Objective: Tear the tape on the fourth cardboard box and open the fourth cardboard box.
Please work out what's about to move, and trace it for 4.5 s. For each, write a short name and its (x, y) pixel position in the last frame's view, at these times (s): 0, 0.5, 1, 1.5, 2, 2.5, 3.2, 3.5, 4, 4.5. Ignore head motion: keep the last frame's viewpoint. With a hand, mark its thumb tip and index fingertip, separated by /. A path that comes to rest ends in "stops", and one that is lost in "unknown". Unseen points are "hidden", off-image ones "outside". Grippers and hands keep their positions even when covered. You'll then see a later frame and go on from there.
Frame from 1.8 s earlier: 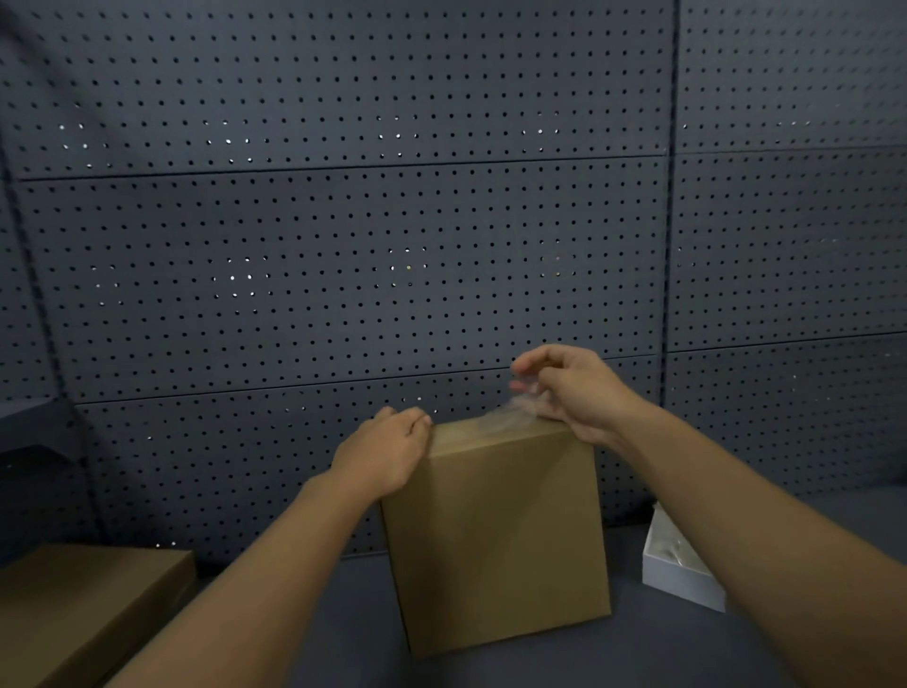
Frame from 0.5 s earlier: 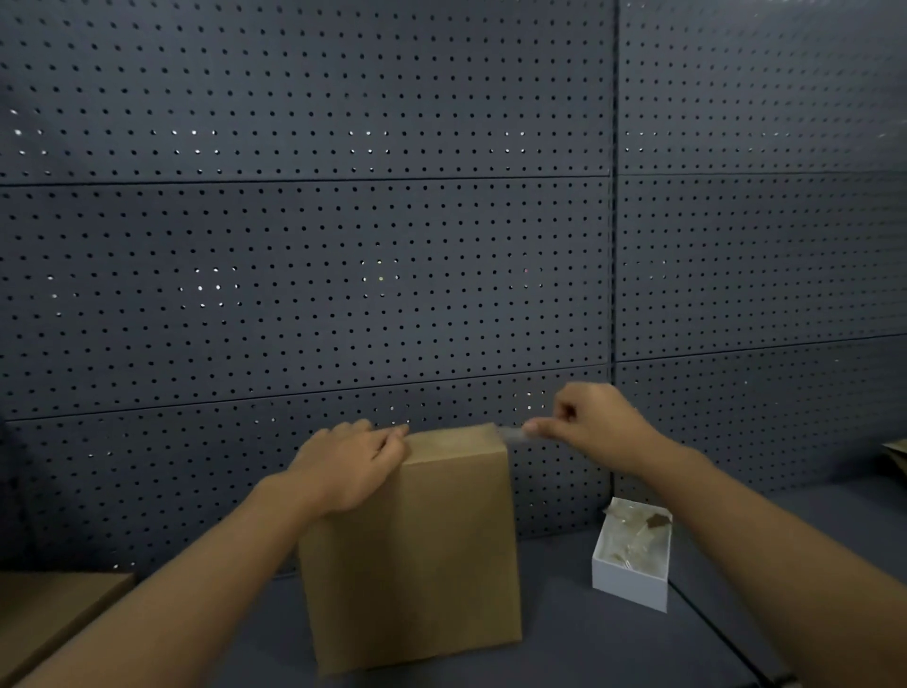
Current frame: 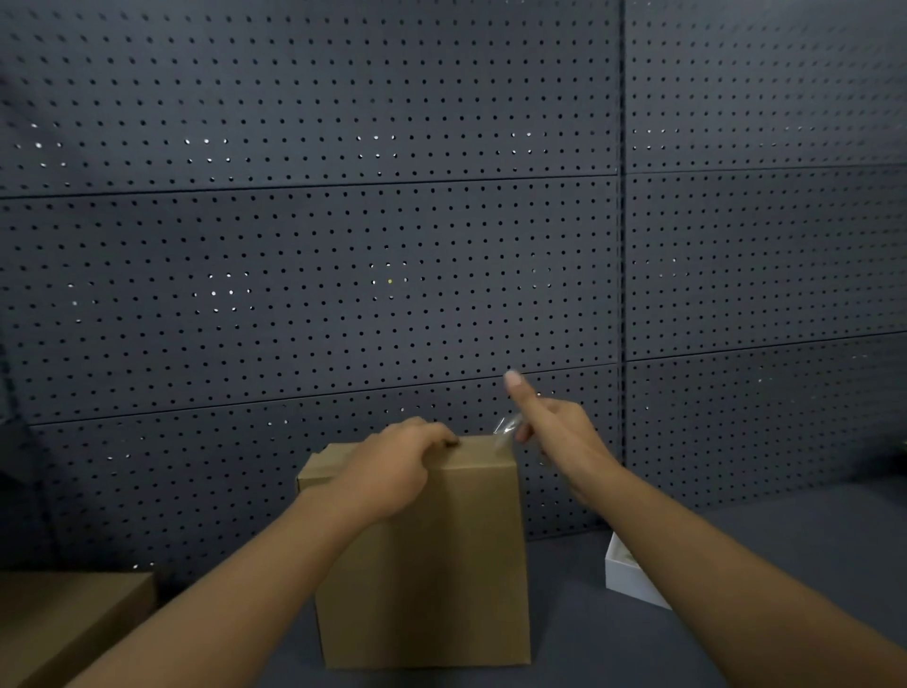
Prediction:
brown cardboard box: (421, 553) (421, 554) (424, 556) (480, 509) (458, 522) (452, 537) (448, 528) stops
clear tape strip: (507, 428) (522, 457) (545, 475) (536, 387) (431, 403) (406, 410) (448, 390) (442, 395) (452, 392) (510, 413)
left hand: (409, 454)/(457, 438) (484, 441)/(464, 431) (495, 441)/(472, 426) (498, 445)/(457, 373) (396, 404)/(392, 387) (337, 443)/(352, 432) (454, 403)/(452, 379) (450, 399)/(447, 398) (450, 393)/(450, 390) (484, 419)/(472, 398)
right hand: (514, 376)/(525, 438) (518, 451)/(544, 458) (554, 477)/(575, 482) (555, 362)/(527, 368) (430, 349)/(427, 393) (413, 373)/(420, 394) (459, 394)/(447, 393) (456, 398)/(456, 390) (454, 391)/(459, 365) (525, 407)/(528, 404)

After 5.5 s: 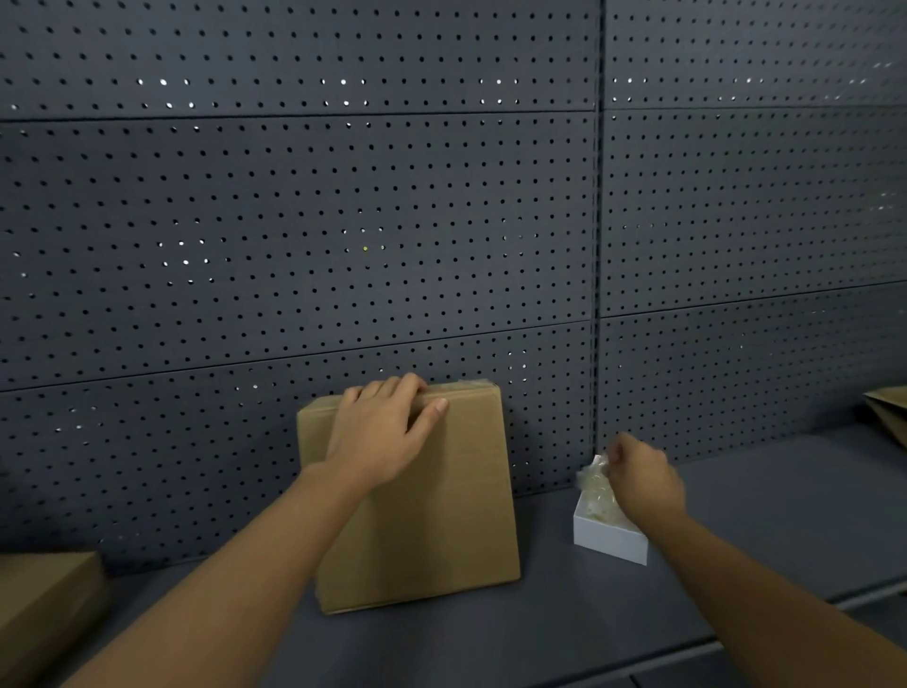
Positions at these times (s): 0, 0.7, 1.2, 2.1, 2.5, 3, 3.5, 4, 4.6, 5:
brown cardboard box: (414, 496) (411, 503) (411, 507) (414, 508) (413, 508) (412, 506) (411, 498) (445, 497) (434, 512) (436, 506)
clear tape strip: hidden hidden (494, 389) (497, 406) (485, 399) (477, 400) (517, 405) (403, 348) (345, 410) (353, 407)
left hand: (441, 398)/(425, 391) (442, 410)/(425, 397) (431, 399)/(422, 405) (429, 410)/(422, 386) (432, 408)/(428, 377) (492, 419)/(472, 383) (491, 445)/(468, 365) (392, 402)/(376, 361) (331, 397)/(345, 396) (337, 403)/(343, 410)
right hand: (618, 465)/(620, 467) (616, 472)/(613, 462) (474, 373)/(469, 381) (501, 374)/(482, 392) (480, 388)/(480, 382) (463, 384)/(484, 397) (526, 395)/(519, 388) (406, 340)/(400, 344) (338, 398)/(332, 400) (369, 369)/(350, 391)

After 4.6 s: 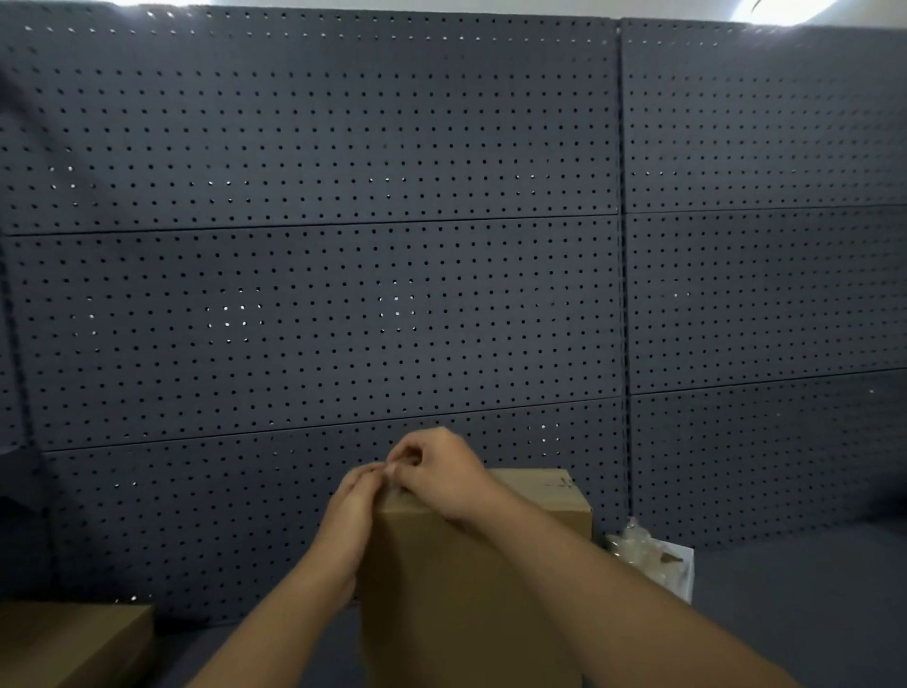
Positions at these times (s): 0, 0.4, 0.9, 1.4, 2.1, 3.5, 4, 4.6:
clear tape strip: (395, 478) (403, 475) (433, 476) (438, 458) (505, 478) (581, 491) (592, 497) (582, 452)
left hand: (384, 465)/(395, 464) (388, 470)/(392, 478) (394, 486)/(425, 463) (422, 467)/(418, 469) (427, 474)/(448, 460) (503, 468)/(504, 463) (500, 467)/(501, 460) (511, 465)/(514, 464)
right hand: (391, 466)/(385, 467) (418, 440)/(401, 460) (438, 402)/(438, 432) (436, 436)/(446, 438) (496, 473)/(517, 471) (577, 487)/(593, 505) (603, 500)/(582, 495) (588, 438)/(594, 435)

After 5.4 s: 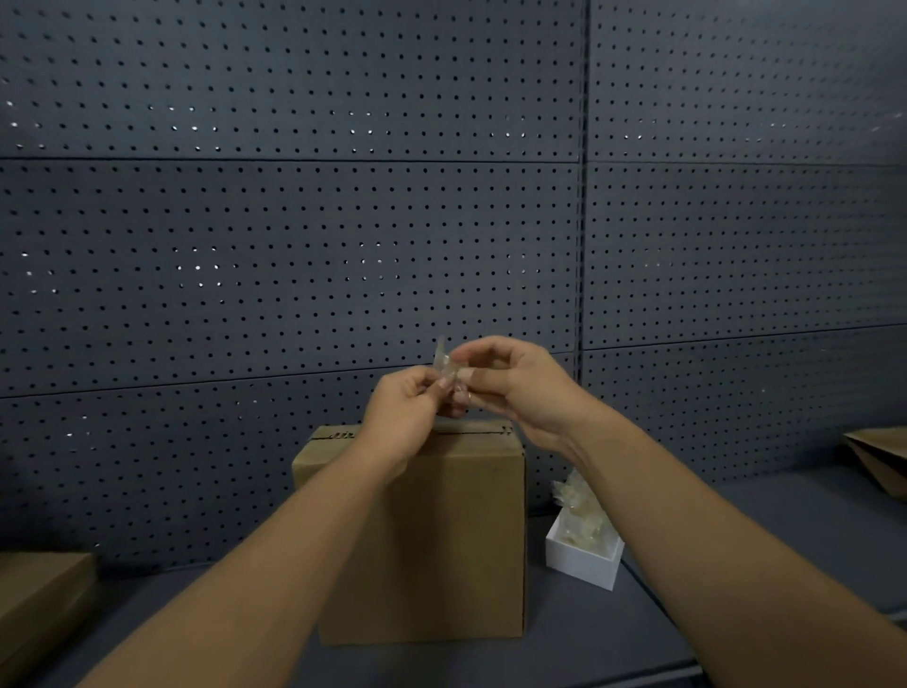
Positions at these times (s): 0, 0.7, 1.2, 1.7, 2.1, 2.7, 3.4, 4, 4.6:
clear tape strip: (446, 366) (461, 384) (475, 385) (559, 388) (579, 485) (568, 490) (560, 494) stops
left hand: (446, 379)/(459, 392) (446, 387)/(459, 404) (478, 426)/(479, 385) (486, 426)/(492, 414) (486, 426)/(493, 415) (486, 422)/(493, 413) (486, 425)/(493, 416) (485, 426)/(493, 417) (483, 423)/(484, 414)
right hand: (461, 379)/(454, 364) (478, 354)/(471, 367) (476, 403)/(485, 395) (575, 388)/(579, 394) (595, 483)/(604, 491) (611, 516)/(605, 506) (557, 487)/(581, 487) (601, 517)/(591, 510) (522, 413)/(515, 432)

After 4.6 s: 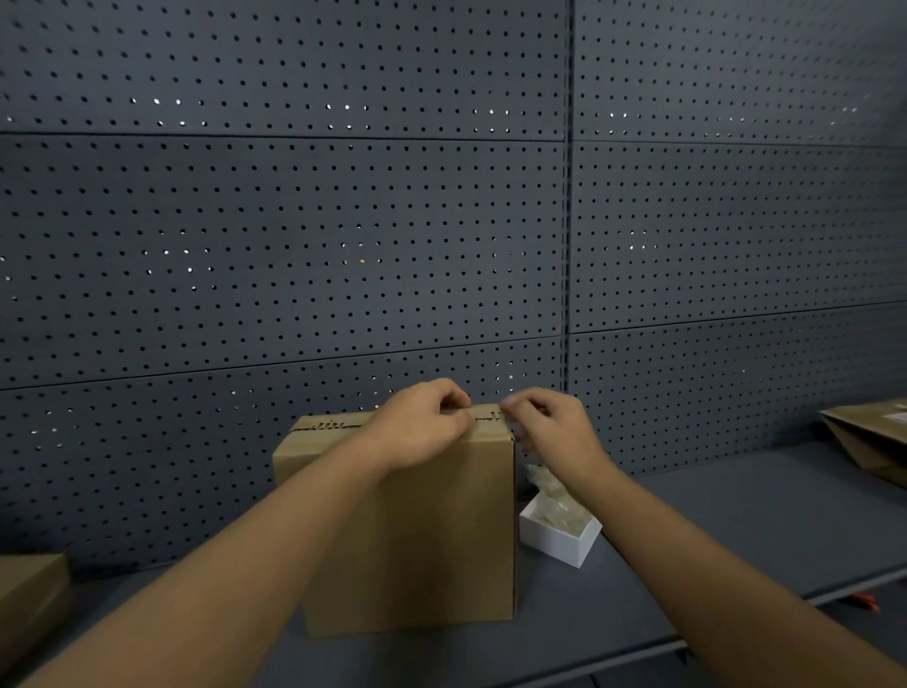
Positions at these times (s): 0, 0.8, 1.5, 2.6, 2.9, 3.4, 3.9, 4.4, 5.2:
brown cardboard box: (404, 521) (404, 525) (398, 532) (404, 519) (407, 512) (407, 506) (384, 501) (345, 463) (363, 493)
left hand: (471, 409)/(472, 399) (367, 418)/(331, 420) (347, 437)/(281, 441) (337, 476)/(320, 466) (322, 491)/(347, 450) (318, 457)/(288, 458) (310, 452)/(281, 454) (303, 409)/(287, 321) (443, 430)/(432, 375)
right hand: (510, 397)/(504, 417) (462, 405)/(465, 415) (452, 426)/(484, 415) (421, 414)/(418, 413) (415, 394)/(427, 406) (457, 421)/(459, 385) (505, 380)/(488, 398) (494, 389)/(477, 402) (437, 382)/(470, 421)

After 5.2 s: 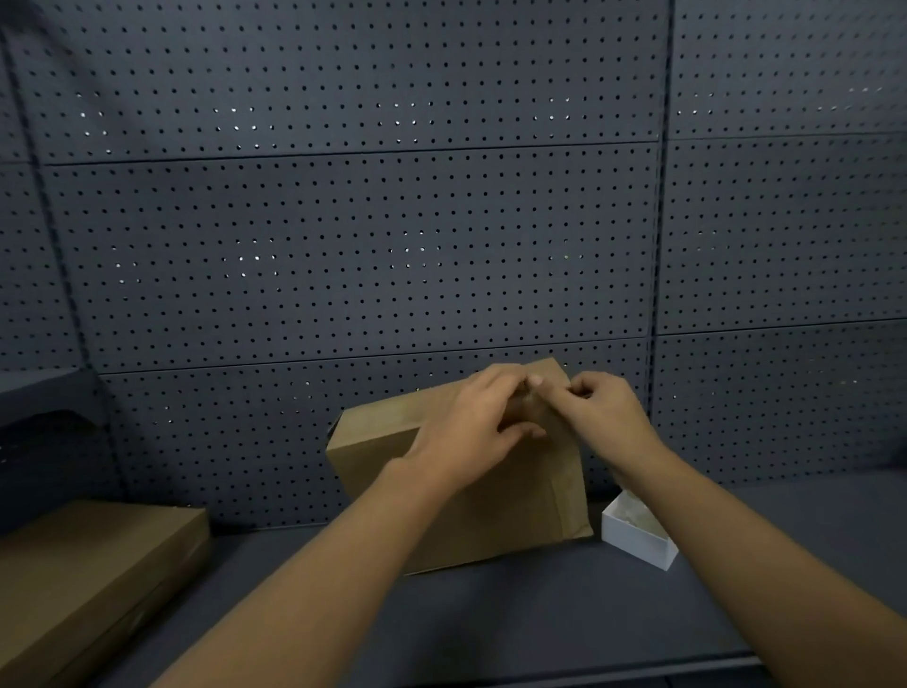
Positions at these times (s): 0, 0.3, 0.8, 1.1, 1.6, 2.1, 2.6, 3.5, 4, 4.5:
brown cardboard box: (468, 475) (503, 488) (502, 489) (502, 487) (499, 488) (488, 490) stops
left hand: (542, 422)/(529, 370) (396, 391)/(400, 383) (387, 391)/(393, 416) (391, 401)/(397, 413) (428, 401)/(405, 406) (417, 426)/(389, 437) (403, 397)/(407, 421) (387, 430)/(397, 439) (417, 550)/(414, 524) (396, 474)/(402, 482)
right hand: (537, 376)/(565, 415) (587, 400)/(605, 417) (590, 393)/(595, 408) (589, 392)/(597, 409) (589, 392)/(600, 411) (581, 390)/(588, 408) (583, 391)/(592, 411) (587, 398)/(591, 411) (583, 394)/(578, 411) (577, 383)/(572, 396)

